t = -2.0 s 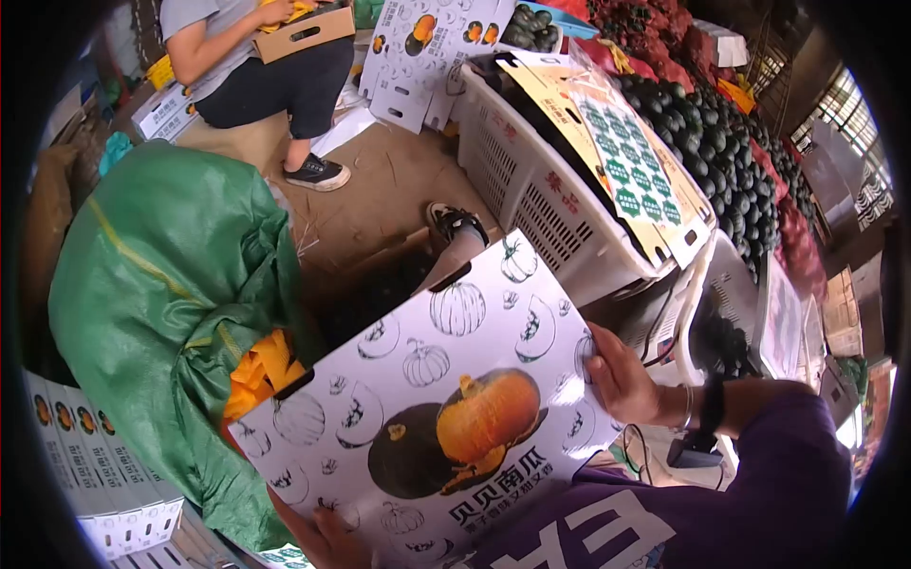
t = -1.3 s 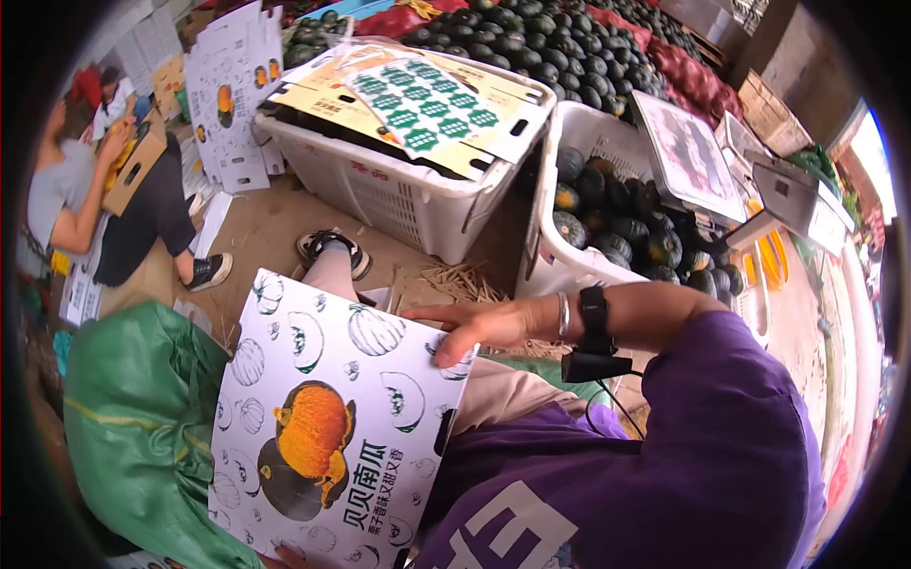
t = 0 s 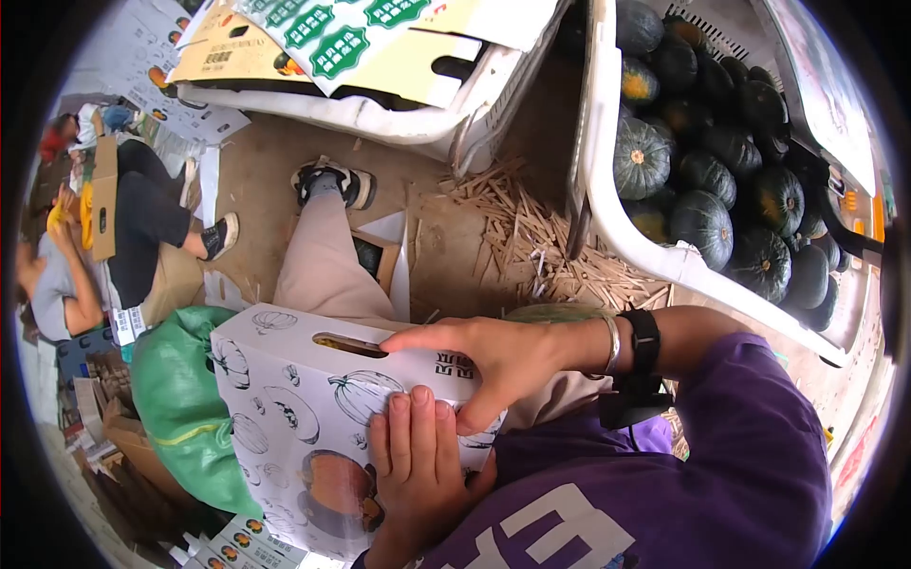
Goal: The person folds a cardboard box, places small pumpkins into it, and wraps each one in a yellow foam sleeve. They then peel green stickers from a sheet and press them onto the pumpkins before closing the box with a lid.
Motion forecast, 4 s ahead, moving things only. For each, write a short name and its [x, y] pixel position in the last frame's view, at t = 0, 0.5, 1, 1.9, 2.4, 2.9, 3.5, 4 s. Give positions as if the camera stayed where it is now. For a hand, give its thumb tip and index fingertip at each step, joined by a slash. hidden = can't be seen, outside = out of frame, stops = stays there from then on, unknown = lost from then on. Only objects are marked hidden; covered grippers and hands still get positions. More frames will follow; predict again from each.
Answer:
white printed pumpkin carton: [342, 434] [352, 441] [350, 462] [359, 550] [363, 552] [367, 555] outside outside
left hand: [486, 450]/[438, 403] [479, 461]/[396, 424] [345, 538]/[291, 527] outside/[344, 533] unknown
right hand: [468, 428]/[391, 349] [485, 456]/[429, 363] [481, 450]/[412, 353] [427, 452]/[410, 414] unknown

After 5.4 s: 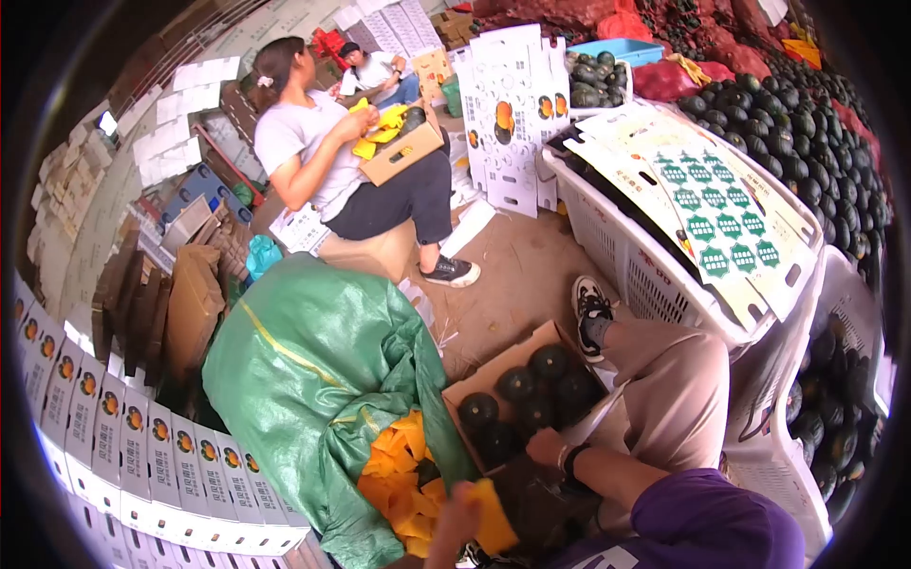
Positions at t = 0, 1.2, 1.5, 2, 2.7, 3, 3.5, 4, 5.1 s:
small dark green pumpkin: [495, 442] [495, 442] [482, 450] [474, 478] [457, 474] [497, 467] [495, 445] stops
yellow foam net sleeve: [488, 515] [491, 493] [462, 480] [445, 462] [460, 474] [502, 467] [499, 443] stops
left hand: [477, 500]/[470, 485] [483, 488]/[486, 484] [470, 487]/[462, 482] [451, 491]/[454, 461] [451, 480]/[429, 465] [500, 474]/[458, 454] [513, 451]/[498, 423] [438, 471]/[425, 463] [467, 478]/[457, 478]
right hand: [536, 452]/[538, 452] [505, 478]/[500, 466] [495, 468]/[485, 435] [472, 450]/[463, 460] [488, 465]/[479, 448] [505, 433]/[486, 446] [501, 417]/[501, 413] [485, 472]/[486, 454] [474, 492]/[476, 488]

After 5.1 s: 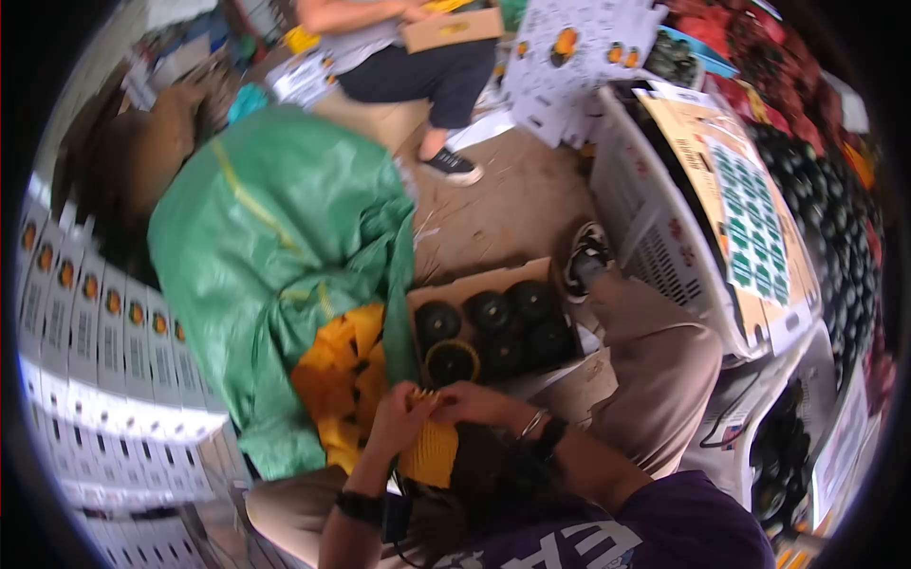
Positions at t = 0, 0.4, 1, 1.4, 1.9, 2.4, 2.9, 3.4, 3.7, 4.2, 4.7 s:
small dark green pumpkin: [437, 321] [437, 321] [436, 313] [410, 375] [412, 381] [439, 363] [450, 316] [442, 319] stops
yellow foam net sleeve: [428, 444] [426, 392] [378, 365] [379, 358] [412, 383] [448, 365] [456, 316] [442, 319] stops
yellow foam net sleeve: hidden hidden hidden hidden hidden hidden hidden [362, 376] [453, 422] [446, 404] [434, 370]
left hand: [433, 400]/[419, 396] [408, 388]/[395, 378] [369, 362]/[366, 357] [381, 381]/[383, 348] [395, 386]/[372, 353] [448, 371]/[431, 331] [460, 331]/[452, 297] [371, 373]/[358, 364] [426, 387]/[421, 370] [431, 401]/[426, 391] [421, 380]/[425, 363]
right hand: [436, 418]/[437, 413] [441, 374]/[441, 362] [432, 332]/[438, 291] [426, 336]/[407, 335] [445, 354]/[436, 356] [459, 330]/[443, 331] [456, 384]/[445, 344] [459, 405]/[454, 374] [453, 397]/[463, 344] [459, 415]/[455, 400] [500, 364]/[497, 328]

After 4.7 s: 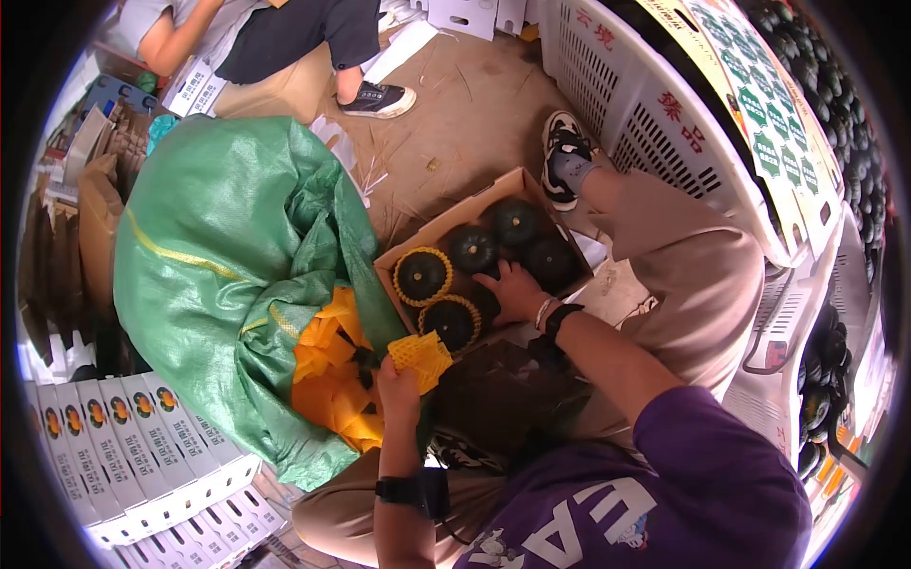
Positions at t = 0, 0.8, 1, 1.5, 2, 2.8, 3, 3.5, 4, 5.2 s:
small dark green pumpkin: [492, 296] [444, 393] [436, 393] [463, 337] [491, 287] [498, 291] stops
yellow foam net sleeve: [420, 360] [418, 371] [433, 401] [473, 342] [489, 285] [498, 290] stops
yellow foam net sleeve: hidden hidden hidden hidden hidden hidden hidden [429, 452] [449, 442] [382, 327]
left hand: [413, 369]/[412, 347] [432, 434]/[408, 383] [427, 417]/[390, 379] [479, 348]/[449, 303] [518, 305]/[503, 265] [394, 386]/[388, 380] [402, 384]/[382, 376] [429, 430]/[385, 382] [423, 391]/[421, 375] [386, 342]/[382, 325]
right hand: [497, 311]/[482, 271] [458, 350]/[454, 343] [461, 366]/[450, 352] [483, 298]/[469, 291] [526, 270]/[515, 249] [485, 374]/[475, 350] [501, 375]/[491, 351] [458, 414]/[427, 358] [448, 409]/[439, 385] [466, 273]/[444, 230]

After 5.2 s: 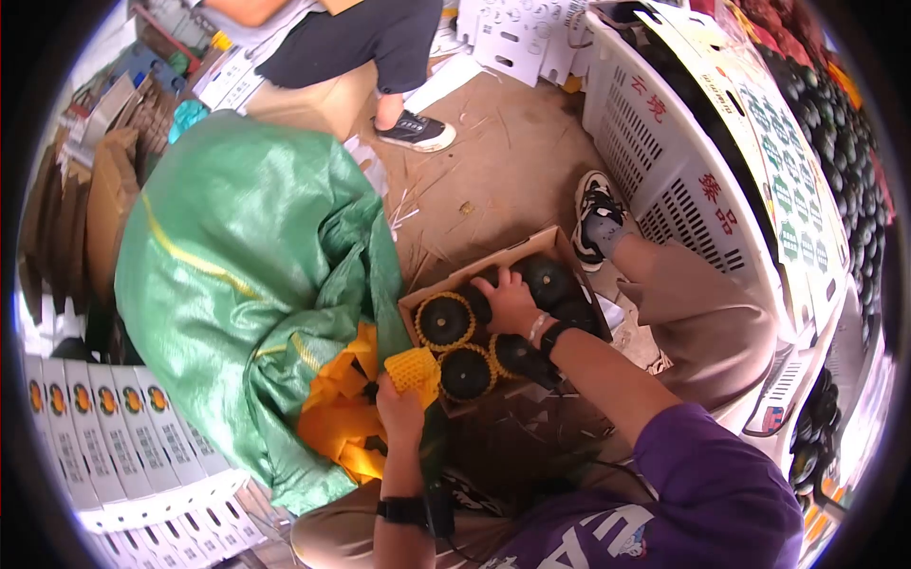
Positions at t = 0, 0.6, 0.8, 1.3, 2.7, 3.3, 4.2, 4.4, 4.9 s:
small dark green pumpkin: [487, 294] [458, 435] [447, 426] [471, 376] [495, 297] stops
small dark green pumpkin: [541, 279] [541, 279] [541, 279] [541, 279] [541, 279] [541, 279] [535, 287] [460, 382] [486, 409]
yellow foam net sleeve: [413, 374] [431, 406] [446, 434] [479, 374] [496, 298] stops
yellow foam net sleeve: hidden hidden hidden hidden [394, 423] [480, 417] [457, 360] [474, 416] [490, 416]
left hand: [412, 388]/[409, 370] [436, 484]/[433, 426] [442, 456]/[399, 416] [492, 395]/[464, 352] [395, 413]/[391, 404] [470, 414]/[457, 401] [473, 369]/[472, 349] [465, 402]/[455, 360] [489, 434]/[452, 395]
right hand: [494, 325]/[478, 280] [462, 385]/[450, 384] [476, 396]/[471, 378] [495, 345]/[478, 351] [498, 442]/[486, 401] [516, 403]/[500, 409] [530, 329]/[504, 285] [481, 419]/[455, 379] [522, 374]/[523, 368]

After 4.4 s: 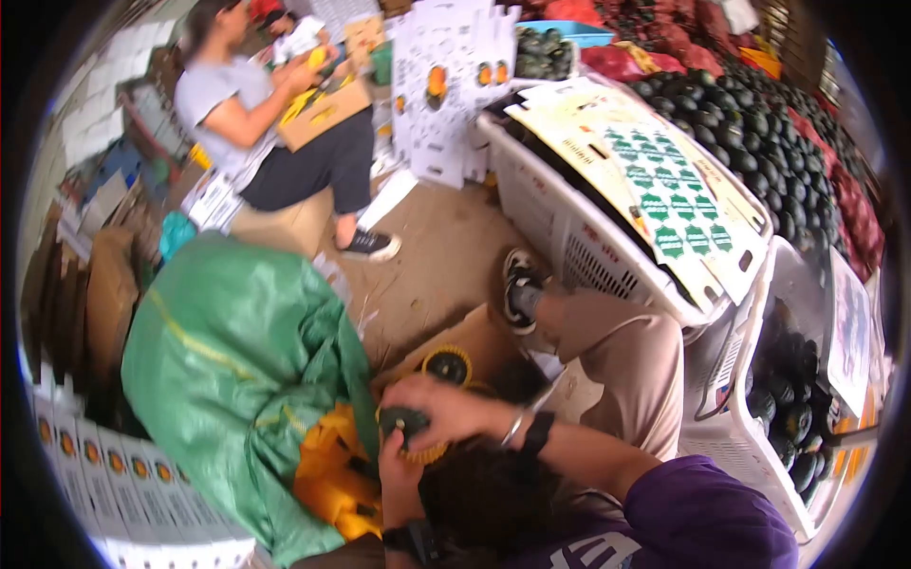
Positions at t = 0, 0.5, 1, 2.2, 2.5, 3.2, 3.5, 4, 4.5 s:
small dark green pumpkin: [406, 421] [430, 438] [463, 410] [484, 344] stops
small dark green pumpkin: [515, 379] [515, 379] [515, 379] [515, 379] [515, 379] [515, 379] [515, 379] [506, 389] [452, 473]
yellow foam net sleeve: [424, 450] [432, 439] [471, 409] [484, 344] stops
yellow foam net sleeve: hidden hidden hidden [346, 486] [389, 478] [441, 475] [453, 450] [431, 448] [426, 447]
left hand: [410, 434]/[402, 407] [426, 451]/[398, 427] [480, 419]/[457, 384] [351, 461]/[336, 455] [379, 470]/[357, 445] [445, 473]/[441, 464] [443, 455]/[446, 441] [442, 448]/[436, 432] [431, 492]/[429, 452]
right hand: [415, 436]/[386, 402] [442, 402]/[447, 402] [468, 385]/[458, 394] [453, 407]/[448, 387] [433, 465]/[420, 426] [459, 478]/[453, 471] [469, 441]/[465, 433] [482, 418]/[467, 392] [458, 428]/[455, 436]

